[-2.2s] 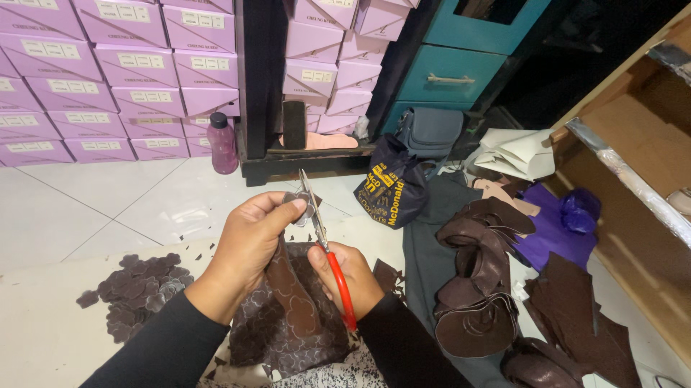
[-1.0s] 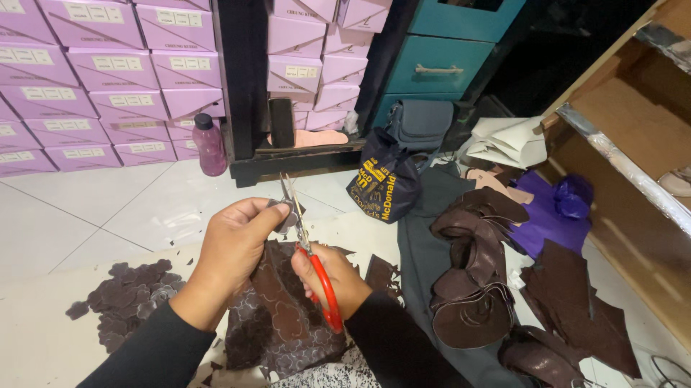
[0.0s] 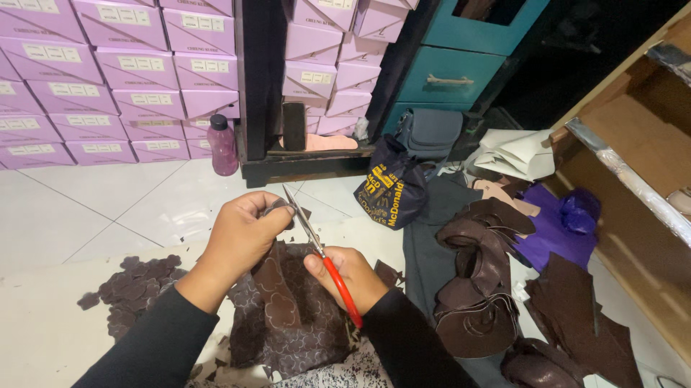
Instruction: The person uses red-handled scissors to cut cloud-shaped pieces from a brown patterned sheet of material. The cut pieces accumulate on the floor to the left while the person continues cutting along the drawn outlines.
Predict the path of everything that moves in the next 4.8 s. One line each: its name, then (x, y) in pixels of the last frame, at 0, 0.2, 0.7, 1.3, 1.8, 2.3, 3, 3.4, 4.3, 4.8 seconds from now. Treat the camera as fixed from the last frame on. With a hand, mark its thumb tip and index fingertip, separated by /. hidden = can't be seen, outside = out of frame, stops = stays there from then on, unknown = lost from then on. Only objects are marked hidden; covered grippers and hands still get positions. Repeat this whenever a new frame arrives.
red-handled scissors: (323, 255) (323, 255) (323, 254) (323, 248) (324, 253) (327, 259) (327, 260) (328, 260) (340, 249) (330, 243)
brown strip with drawn outlines: (274, 278) (270, 278) (264, 281) (267, 284) (267, 289) (259, 293) (255, 294) (252, 295) (208, 282) (210, 287)
small brown cloud-shaped cutout: hidden hidden hidden hidden hidden hidden hidden (286, 225) (223, 228) hidden
left hand: (290, 209)/(291, 215) (291, 211)/(291, 216) (289, 213)/(289, 218) (293, 216)/(300, 211) (293, 220)/(301, 228) (296, 225)/(299, 232) (296, 227)/(299, 233) (294, 227)/(297, 235) (232, 219)/(219, 224) (237, 221)/(220, 224)
right hand: (308, 260)/(326, 282) (309, 258)/(331, 280) (313, 255)/(330, 282) (313, 255)/(313, 271) (315, 259)/(320, 277) (313, 268)/(321, 281) (314, 270)/(323, 283) (316, 267)/(326, 281) (325, 266)/(341, 272) (314, 260)/(328, 266)

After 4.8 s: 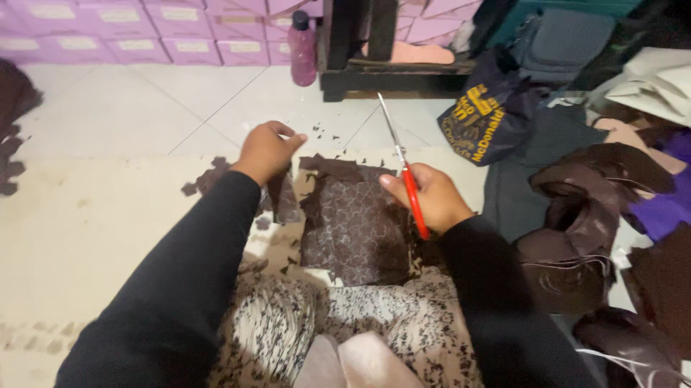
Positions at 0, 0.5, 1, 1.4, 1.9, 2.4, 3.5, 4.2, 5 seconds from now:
red-handled scissors: (405, 168) (398, 155) (423, 144) (412, 143) (405, 167) (396, 170) (391, 176) (390, 176) (404, 183)
brown strip with drawn outlines: (283, 194) (358, 184) (373, 148) (367, 142) (358, 145) (360, 157) (353, 161) (351, 165) (341, 168)
left hand: (312, 133)/(295, 135) (369, 104)/(375, 115) (371, 138)/(375, 143) (367, 122)/(378, 118) (353, 110)/(371, 115) (367, 139)/(374, 132) (367, 126)/(374, 131) (366, 126)/(372, 133) (366, 132)/(373, 140)
right hand: (385, 183)/(399, 192) (362, 178)/(379, 171) (383, 152)/(402, 151) (376, 153)/(392, 152) (378, 175)/(388, 182) (368, 182)/(377, 187) (377, 177)/(376, 199) (378, 177)/(377, 202) (391, 184)/(396, 208)

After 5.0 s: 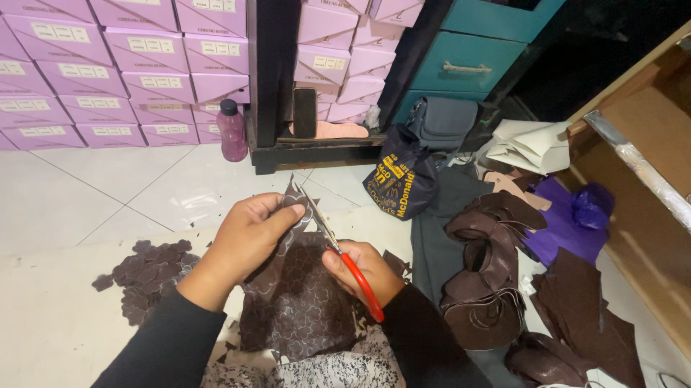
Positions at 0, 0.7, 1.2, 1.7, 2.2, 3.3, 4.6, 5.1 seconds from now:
brown strip with drawn outlines: (279, 246) (272, 250) (269, 253) (260, 258) (260, 259) (301, 245) (291, 217) (288, 214)
right hand: (327, 254)/(335, 275) (328, 268)/(329, 276) (326, 263)/(325, 268) (318, 265)/(320, 273) (318, 266)/(317, 272) (322, 248)/(326, 272) (318, 254)/(320, 271) (318, 252)/(329, 275)

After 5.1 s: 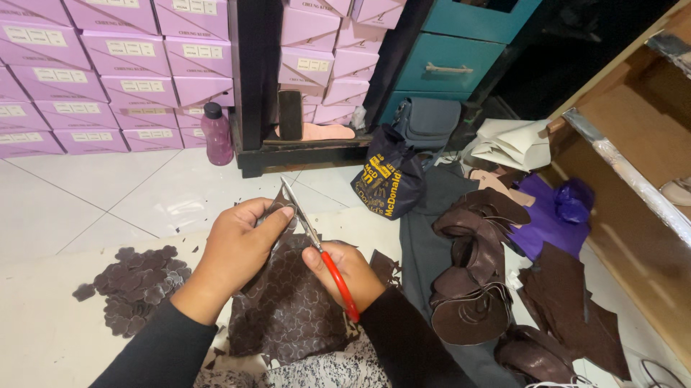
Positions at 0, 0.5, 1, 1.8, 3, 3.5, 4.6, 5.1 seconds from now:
red-handled scissors: (321, 250) (321, 253) (320, 251) (362, 215) (309, 245) (319, 246) (314, 246) (315, 253)
brown strip with drawn outlines: (275, 216) (278, 215) (277, 213) (305, 214) (243, 183) (251, 182) stops
left hand: (288, 213)/(294, 220) (288, 212)/(294, 222) (288, 210)/(292, 220) (321, 245)/(276, 192) (273, 204)/(269, 206) (293, 209)/(294, 202) (285, 205)/(287, 206) (274, 208)/(278, 211)
right hand: (306, 253)/(318, 275) (306, 257)/(315, 274) (307, 253)/(321, 275) (334, 229)/(335, 225) (289, 255)/(299, 266) (306, 249)/(306, 265) (302, 247)/(313, 273) (301, 256)/(317, 278)

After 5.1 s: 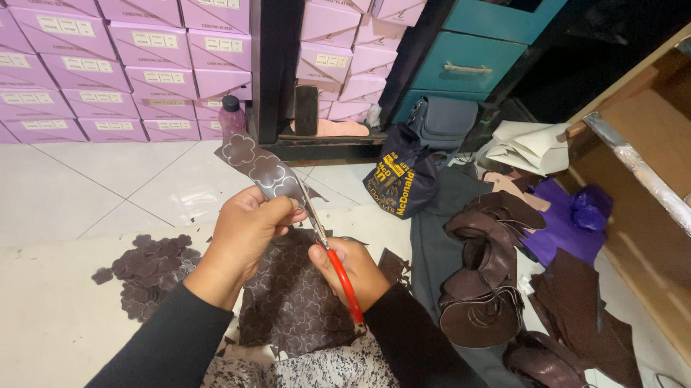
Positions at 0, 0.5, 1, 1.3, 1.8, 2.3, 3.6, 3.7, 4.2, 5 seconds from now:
brown strip with drawn outlines: (265, 170) (268, 168) (273, 174) (270, 171) (270, 175) (274, 193) (255, 180) (251, 176) (255, 174) (287, 160)
left hand: (289, 201)/(292, 203) (289, 201)/(292, 202) (302, 204)/(301, 199) (299, 201)/(301, 197) (304, 202)/(302, 197) (308, 197)/(311, 206) (288, 193)/(280, 191) (287, 193)/(279, 190) (292, 198)/(290, 188) (292, 198)/(294, 185)
right hand: (314, 249)/(328, 272) (314, 252)/(330, 274) (317, 251)/(325, 272) (321, 248)/(327, 271) (321, 248)/(323, 268) (316, 239)/(308, 248) (312, 243)/(321, 268) stops

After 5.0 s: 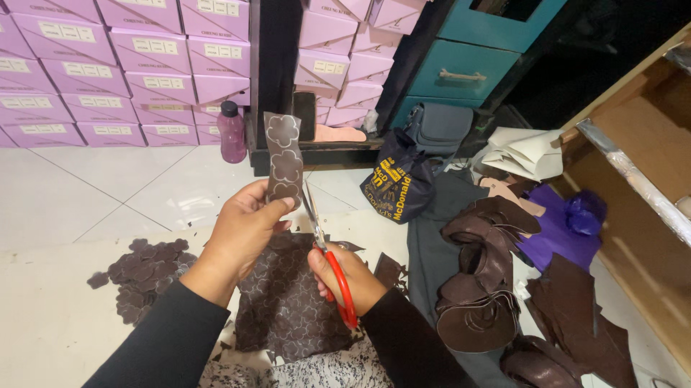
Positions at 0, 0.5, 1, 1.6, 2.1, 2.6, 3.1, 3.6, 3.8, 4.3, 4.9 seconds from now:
brown strip with drawn outlines: (284, 164) (299, 169) (303, 170) (301, 166) (302, 174) (306, 174) (297, 171) (302, 166) (292, 165) (286, 167) (296, 167)
left hand: (289, 201)/(291, 188) (303, 204)/(306, 181) (306, 206)/(309, 180) (301, 203)/(305, 174) (291, 206)/(300, 174) (294, 209)/(302, 176) (299, 203)/(292, 180) (298, 198)/(291, 195) stops

